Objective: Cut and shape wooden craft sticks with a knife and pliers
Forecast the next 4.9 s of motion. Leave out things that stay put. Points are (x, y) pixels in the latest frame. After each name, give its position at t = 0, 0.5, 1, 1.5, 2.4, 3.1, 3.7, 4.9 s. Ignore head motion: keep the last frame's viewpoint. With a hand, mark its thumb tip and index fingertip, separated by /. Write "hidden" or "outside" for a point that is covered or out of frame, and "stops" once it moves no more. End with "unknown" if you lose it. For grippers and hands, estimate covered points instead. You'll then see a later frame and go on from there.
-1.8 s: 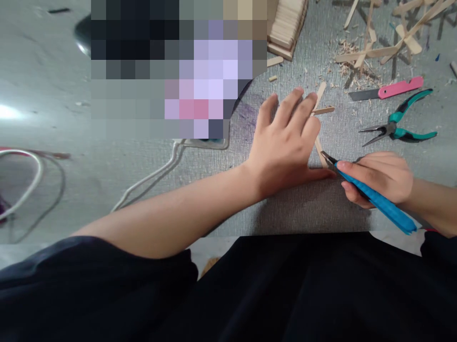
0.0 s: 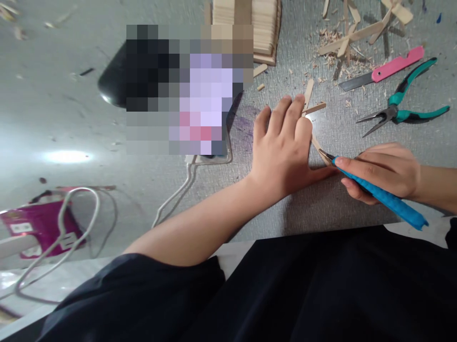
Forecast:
blue utility knife: (374, 191) (370, 193) (366, 196) (366, 196) (361, 202) (375, 193) (369, 196) (365, 203)
right hand: (344, 178)/(330, 167) (340, 180)/(326, 173) (338, 184)/(328, 175) (338, 181)/(330, 173) (338, 179)/(326, 179) (342, 175)/(331, 166) (340, 177)/(327, 174) (340, 179)/(327, 173)

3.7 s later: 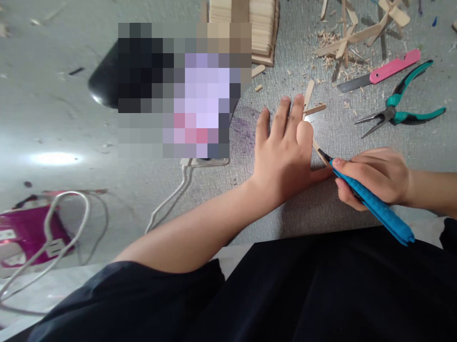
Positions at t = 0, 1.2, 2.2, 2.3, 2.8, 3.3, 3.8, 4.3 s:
blue utility knife: (368, 198) (365, 205) (365, 207) (365, 207) (366, 210) (366, 211) (376, 210) (382, 197)
left hand: (336, 160)/(312, 134) (335, 159)/(318, 134) (332, 159)/(318, 128) (333, 160)/(319, 128) (331, 160)/(318, 129) (333, 160)/(322, 125) (333, 164)/(321, 136) (324, 175)/(330, 137)
right hand: (339, 179)/(327, 175) (340, 180)/(327, 174) (341, 181)/(328, 170) (342, 180)/(329, 170) (343, 182)/(328, 178) (343, 184)/(325, 181) (344, 186)/(336, 180) (346, 196)/(340, 181)

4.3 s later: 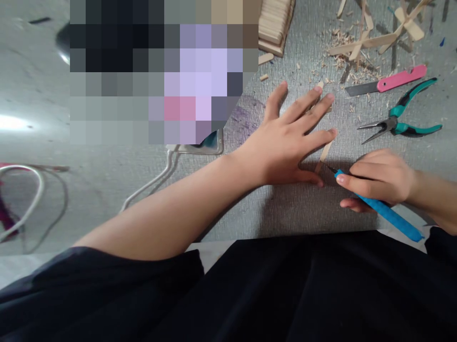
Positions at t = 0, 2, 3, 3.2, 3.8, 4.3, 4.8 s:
blue utility knife: (376, 204) (384, 204) (374, 206) (368, 214) (363, 220) (362, 220) (363, 225)
wooden craft stick: (324, 154) (334, 157) (325, 161) stops
left hand: (319, 176)/(330, 140) (320, 167)/(337, 127) (333, 172)/(313, 155) (332, 173)/(314, 150) (320, 169)/(314, 142) (328, 174)/(314, 141) (328, 175)/(316, 141)
right hand: (341, 200)/(336, 185) (349, 181)/(348, 188) (340, 190)/(338, 185) (338, 189)/(334, 188) (335, 192)/(329, 188) (336, 194)/(327, 191) (340, 194)/(331, 194)

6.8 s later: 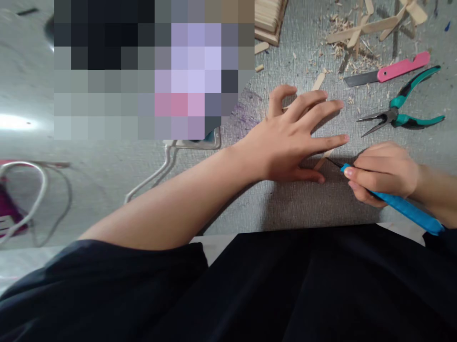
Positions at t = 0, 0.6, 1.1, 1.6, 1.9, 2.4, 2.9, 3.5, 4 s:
blue utility knife: (388, 198) (390, 204) (391, 202) (414, 154) (434, 113) (450, 94) (356, 142) stops
wooden craft stick: (325, 157) (324, 157) (325, 155) (319, 137) (314, 123) (309, 104) (321, 97) (320, 93) (317, 104)
left hand: (320, 179)/(344, 143) (313, 173)/(346, 141) (326, 180)/(336, 140) (323, 167)/(347, 144) (326, 153)/(321, 102) (320, 137)/(314, 110) (327, 125)/(315, 133) (325, 125)/(308, 134) (320, 131)/(302, 143)
right hand: (350, 177)/(357, 189) (351, 181)/(355, 192) (359, 187)/(358, 193) unknown

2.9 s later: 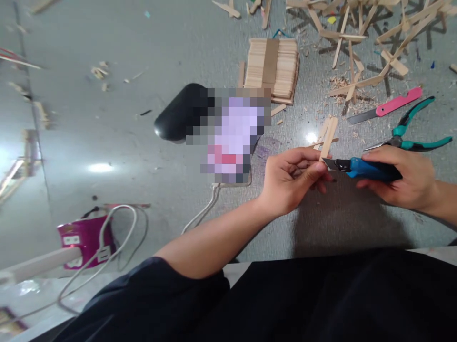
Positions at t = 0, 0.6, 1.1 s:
left hand: (336, 165)/(327, 166) (334, 166)/(322, 168) (330, 171)/(317, 176)

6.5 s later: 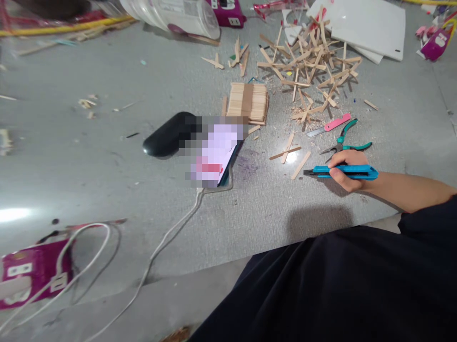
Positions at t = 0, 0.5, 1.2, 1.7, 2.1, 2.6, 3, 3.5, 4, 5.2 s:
blue utility knife: (342, 172) (340, 178) (337, 174) (337, 177) (336, 178) (337, 178) (334, 179) (332, 175) (334, 177) (340, 179)
right hand: (329, 171)/(327, 171) (323, 180)/(319, 176) (321, 173)/(315, 167) (320, 174)/(313, 171) (321, 175)/(313, 172) (321, 175)/(313, 169) (321, 177)/(309, 172) (316, 179)/(309, 175) (316, 173)/(312, 178) (326, 179)/(323, 174)

